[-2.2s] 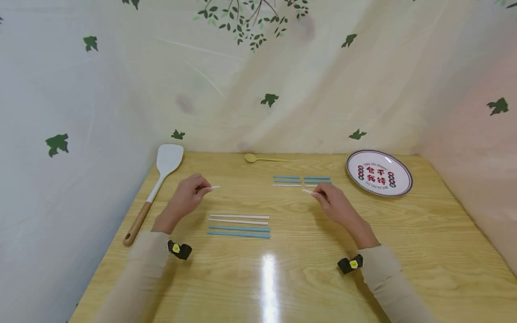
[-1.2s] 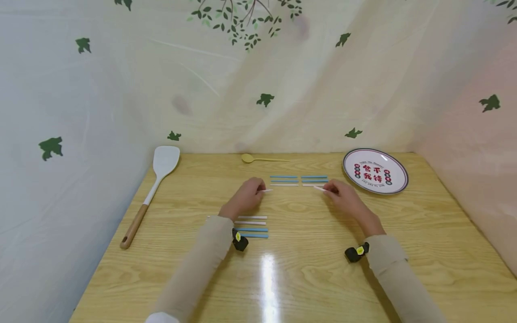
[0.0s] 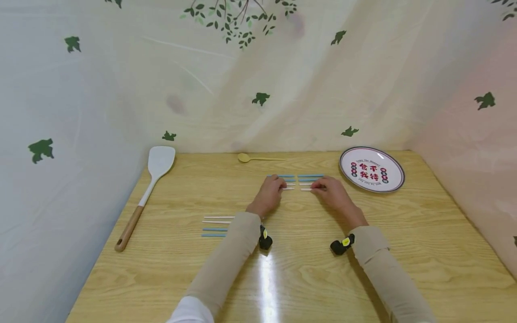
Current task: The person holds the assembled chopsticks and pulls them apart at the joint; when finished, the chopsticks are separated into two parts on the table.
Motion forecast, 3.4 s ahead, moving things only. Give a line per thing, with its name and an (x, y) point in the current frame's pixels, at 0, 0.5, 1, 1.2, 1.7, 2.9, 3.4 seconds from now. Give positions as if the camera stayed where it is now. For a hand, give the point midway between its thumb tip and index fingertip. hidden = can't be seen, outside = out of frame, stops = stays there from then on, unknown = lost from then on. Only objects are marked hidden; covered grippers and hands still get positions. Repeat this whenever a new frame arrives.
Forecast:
pink chopstick half: (217, 217) (217, 217) (217, 217) (217, 217) (217, 217) (225, 212) (233, 211)
pink chopstick half: (249, 217) (249, 217) (249, 217) (249, 217) (249, 217) (257, 206) (258, 206)
left hand: (285, 188) (285, 188) (271, 184) (253, 188) (218, 206) (230, 209) (247, 208)
right hand: (312, 190) (312, 189) (312, 185) (302, 187) (274, 197) (263, 206) (253, 209)

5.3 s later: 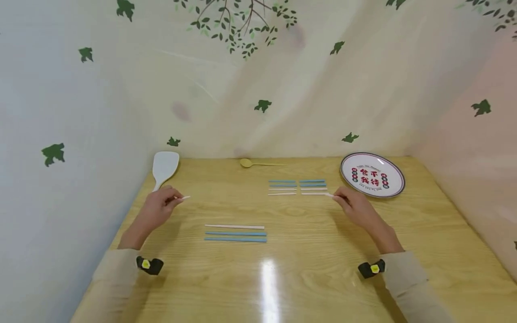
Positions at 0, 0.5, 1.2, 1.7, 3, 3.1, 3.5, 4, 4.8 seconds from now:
pink chopstick half: (180, 199) (219, 202) (279, 199) stops
pink chopstick half: (334, 196) (333, 197) (317, 199) (314, 197) stops
pink chopstick half: (221, 226) (221, 226) (221, 226) (221, 226) (221, 226) (221, 226) (221, 226) (223, 224) (230, 214)
pink chopstick half: (250, 227) (250, 227) (250, 227) (250, 227) (250, 227) (250, 227) (250, 227) (250, 226) (256, 214)
left hand: (188, 200) (223, 202) (281, 199) (287, 197) (262, 194) (252, 198) (221, 213) (222, 223) (232, 219)
right hand: (335, 199) (332, 197) (317, 199) (315, 198) (310, 193) (306, 194) (286, 205) (262, 223) (262, 217)

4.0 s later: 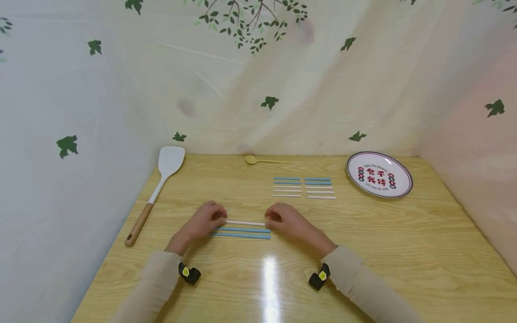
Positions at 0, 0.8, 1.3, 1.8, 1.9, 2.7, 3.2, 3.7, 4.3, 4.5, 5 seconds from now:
pink chopstick half: (229, 222) (237, 212) (243, 212) (250, 214) (251, 212) (238, 203) (232, 198) (264, 201) (286, 202) (289, 201) (291, 201)
pink chopstick half: (256, 223) (262, 212) (261, 211) (264, 213) (265, 212) (301, 203) (321, 198) (328, 201) (324, 203) stops
left hand: (227, 220) (237, 215) (248, 213) (255, 213) (256, 212) unknown
right hand: (266, 220) (267, 214) (259, 212) stops

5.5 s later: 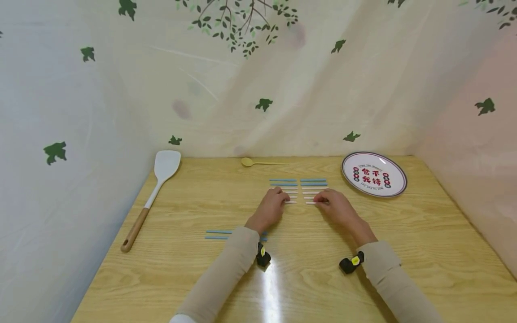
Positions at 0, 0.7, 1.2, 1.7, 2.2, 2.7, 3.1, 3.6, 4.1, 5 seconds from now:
blue chopstick half: (219, 231) (219, 231) (219, 231) (219, 231) (220, 234) (219, 228) (226, 222) (235, 222) (245, 221) (207, 206)
blue chopstick half: (253, 233) (253, 233) (253, 233) (253, 233) (251, 234) (252, 228) (257, 219) (260, 219) (262, 219) (318, 203)
left hand: (288, 200) (274, 199) (236, 211) (219, 229) (218, 230) (219, 225) (234, 221) (250, 218) (257, 217) (214, 206)
right hand: (315, 203) (306, 198) (281, 210) (264, 226) (263, 230) (264, 227) (267, 216) (261, 216) (263, 218) (315, 203)

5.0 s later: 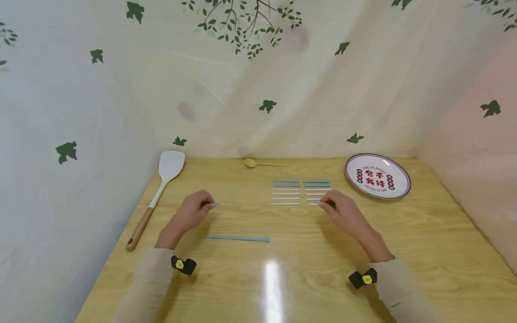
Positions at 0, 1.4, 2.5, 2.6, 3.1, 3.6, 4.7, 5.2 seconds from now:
blue chopstick half: (212, 205) (285, 212) (290, 211) (290, 211) (290, 211) (291, 211) (286, 212) (286, 212)
blue chopstick half: (320, 204) (326, 212) stops
left hand: (218, 206) (288, 210) (292, 210) (292, 210) (292, 210) (292, 209) (230, 234) (225, 238)
right hand: (318, 204) (326, 212) (321, 212) (321, 212) (321, 211) (320, 209) (271, 224) (262, 238)

